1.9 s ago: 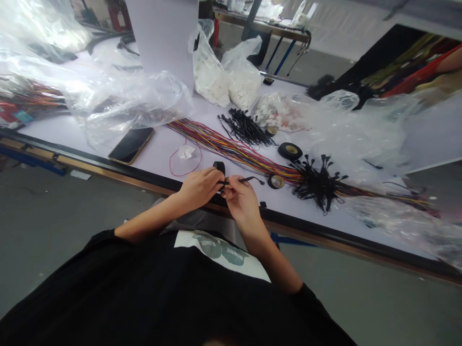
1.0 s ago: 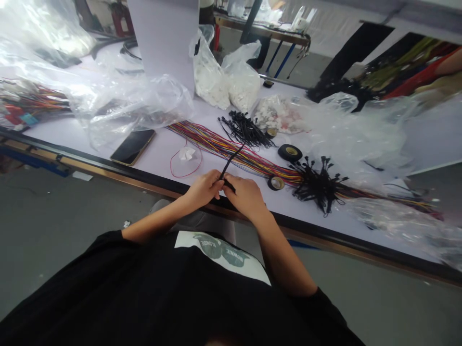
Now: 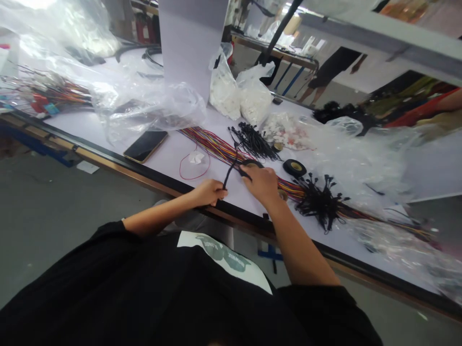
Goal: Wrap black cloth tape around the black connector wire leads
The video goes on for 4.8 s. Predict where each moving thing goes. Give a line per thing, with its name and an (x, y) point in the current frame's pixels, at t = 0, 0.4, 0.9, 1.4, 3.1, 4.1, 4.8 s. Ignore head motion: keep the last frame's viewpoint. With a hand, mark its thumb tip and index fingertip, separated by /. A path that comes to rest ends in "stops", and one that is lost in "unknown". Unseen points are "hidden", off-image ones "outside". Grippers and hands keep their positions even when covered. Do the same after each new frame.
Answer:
large black cloth tape roll: (250, 168) (241, 176) stops
black connector wire lead: (227, 177) (243, 180) (258, 183) (325, 207) hidden hidden hidden
left hand: (226, 197)/(220, 203) (229, 190)/(223, 195) (232, 192)/(229, 194) (228, 165)/(227, 160) (160, 144)/(141, 132) (201, 140)/(202, 132) (229, 161)/(233, 161)
right hand: (243, 178)/(238, 169) (232, 183)/(230, 185) (242, 182)/(246, 194) (321, 206)/(327, 213) unknown

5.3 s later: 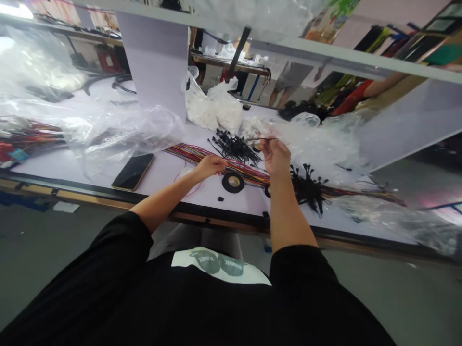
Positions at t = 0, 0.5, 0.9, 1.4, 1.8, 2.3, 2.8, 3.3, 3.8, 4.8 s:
large black cloth tape roll: (233, 182) (233, 182) (233, 182) (233, 182) (233, 181) (234, 180) (237, 175) (238, 176) (221, 160) (220, 167)
black connector wire lead: (258, 139) (217, 172) (232, 160) (213, 170) (219, 170) (225, 171) (228, 170) (229, 172) (224, 180) (228, 180)
left hand: (226, 166)/(228, 166) (223, 159)/(227, 158) (228, 164)/(232, 164) (223, 162)/(220, 165) (228, 170)/(228, 170) (228, 172)/(227, 176) (229, 169)/(226, 169) (232, 169)/(226, 172) (235, 175)/(226, 175) (235, 162)/(234, 172)
right hand: (264, 139)/(262, 143) (225, 186)/(216, 184) (234, 150)/(236, 155) (243, 187)/(237, 178) (235, 185)/(232, 181) (229, 182)/(232, 173) (235, 173)/(230, 176) (229, 173)/(227, 178) (229, 171)/(222, 165) (235, 172)/(237, 177)

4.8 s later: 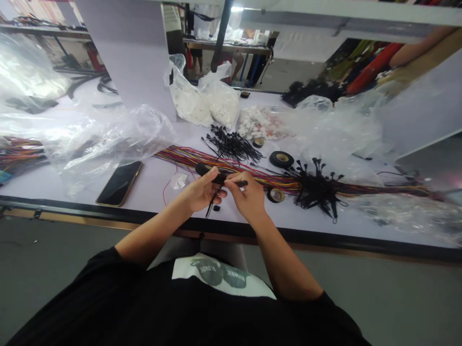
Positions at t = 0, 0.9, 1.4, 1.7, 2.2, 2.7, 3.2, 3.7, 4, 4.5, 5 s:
large black cloth tape roll: (209, 174) (222, 172) (224, 199) (226, 173) (219, 179) (233, 169) (222, 178) (223, 217) (239, 217) (235, 204) (233, 196)
black connector wire lead: (219, 189) (228, 185) (240, 184) (236, 186) (245, 189) (242, 188) (243, 189) (247, 193) (246, 194) (244, 190) (250, 191)
left hand: (223, 170)/(226, 178) (231, 187)/(223, 183) (234, 221)/(231, 187) (231, 185)/(228, 186) (233, 198)/(230, 187) (236, 189)/(229, 188) (224, 183)/(232, 191) (212, 236)/(235, 208) (235, 200)/(231, 196) (226, 193)/(229, 195) (226, 192)/(227, 194)
right hand: (227, 178)/(230, 184) (231, 180)/(233, 187) (239, 176)/(244, 186) (234, 183)/(237, 187) (238, 183)/(240, 189) (235, 188)/(242, 190) (237, 188)/(240, 191) (239, 191)/(243, 195) (241, 191)/(243, 196) (242, 187)/(244, 192) (239, 187)/(240, 190)

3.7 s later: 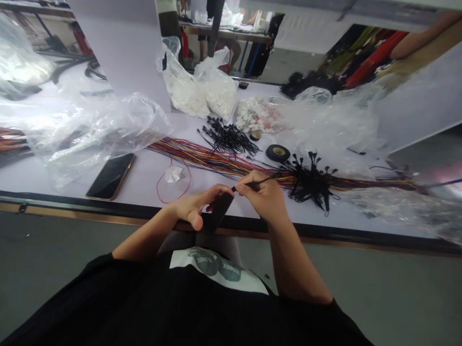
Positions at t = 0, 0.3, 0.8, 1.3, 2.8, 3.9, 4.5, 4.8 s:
large black cloth tape roll: (217, 210) (234, 210) (230, 197) (228, 189) (230, 169) (235, 192) (218, 179) (229, 205)
black connector wire lead: (242, 186) (242, 187) (240, 183) (245, 184) (246, 185) (251, 182) (253, 187) (255, 184)
left hand: (205, 229)/(230, 201) (230, 193)/(226, 189) (221, 186)/(224, 188) (221, 185)/(222, 188) (231, 186)/(227, 187) (228, 185)/(226, 188) (222, 174)/(230, 181) (236, 229)/(231, 184)

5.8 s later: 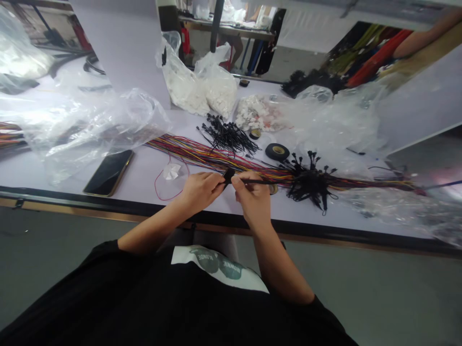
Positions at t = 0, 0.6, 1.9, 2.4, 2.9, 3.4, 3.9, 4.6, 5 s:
large black cloth tape roll: (228, 177) (221, 169) (230, 192) (231, 180) (229, 180) (244, 174) (238, 178) stops
black connector wire lead: (250, 181) (249, 185) (241, 171) (219, 164) (215, 168) (216, 179) (243, 178) (309, 175) hidden
left hand: (222, 181)/(221, 184) (226, 183)/(222, 184) (223, 179)/(222, 183) (222, 186)/(221, 185) (215, 194)/(214, 200) (224, 206)/(218, 211) (226, 196)/(220, 201) (246, 156)/(249, 158) (259, 143)/(262, 142)
right hand: (231, 176)/(233, 181) (230, 178)/(233, 186) (225, 179)/(225, 176) (224, 186)/(218, 173) (221, 190)/(215, 181) (236, 181)/(230, 174) (229, 182)/(238, 195) (299, 173)/(308, 169) (267, 155)/(262, 158)

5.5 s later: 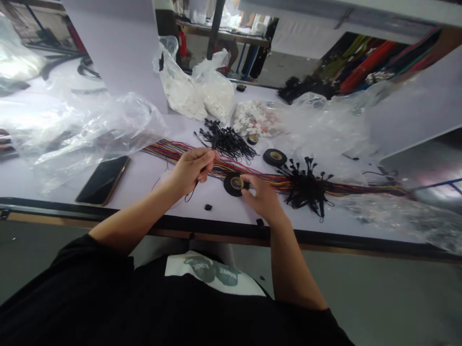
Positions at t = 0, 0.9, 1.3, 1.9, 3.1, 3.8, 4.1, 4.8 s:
large black cloth tape roll: (235, 184) (234, 195) (239, 188) (235, 183) hidden (222, 170) (216, 172) (226, 211)
black connector wire lead: (200, 175) (217, 187) (223, 180) (225, 183) (234, 187) (224, 181) (218, 186) (225, 190)
left hand: (217, 150)/(217, 158) (222, 187)/(222, 190) (223, 183)/(222, 176) (225, 184)/(224, 184) unknown
right hand: (243, 187)/(237, 176) (228, 198)/(225, 183) (237, 186)/(229, 187) (227, 186)/(223, 190) (238, 188)/(229, 186) (227, 177)/(230, 180) (229, 179)/(231, 183) (233, 183)/(237, 188)

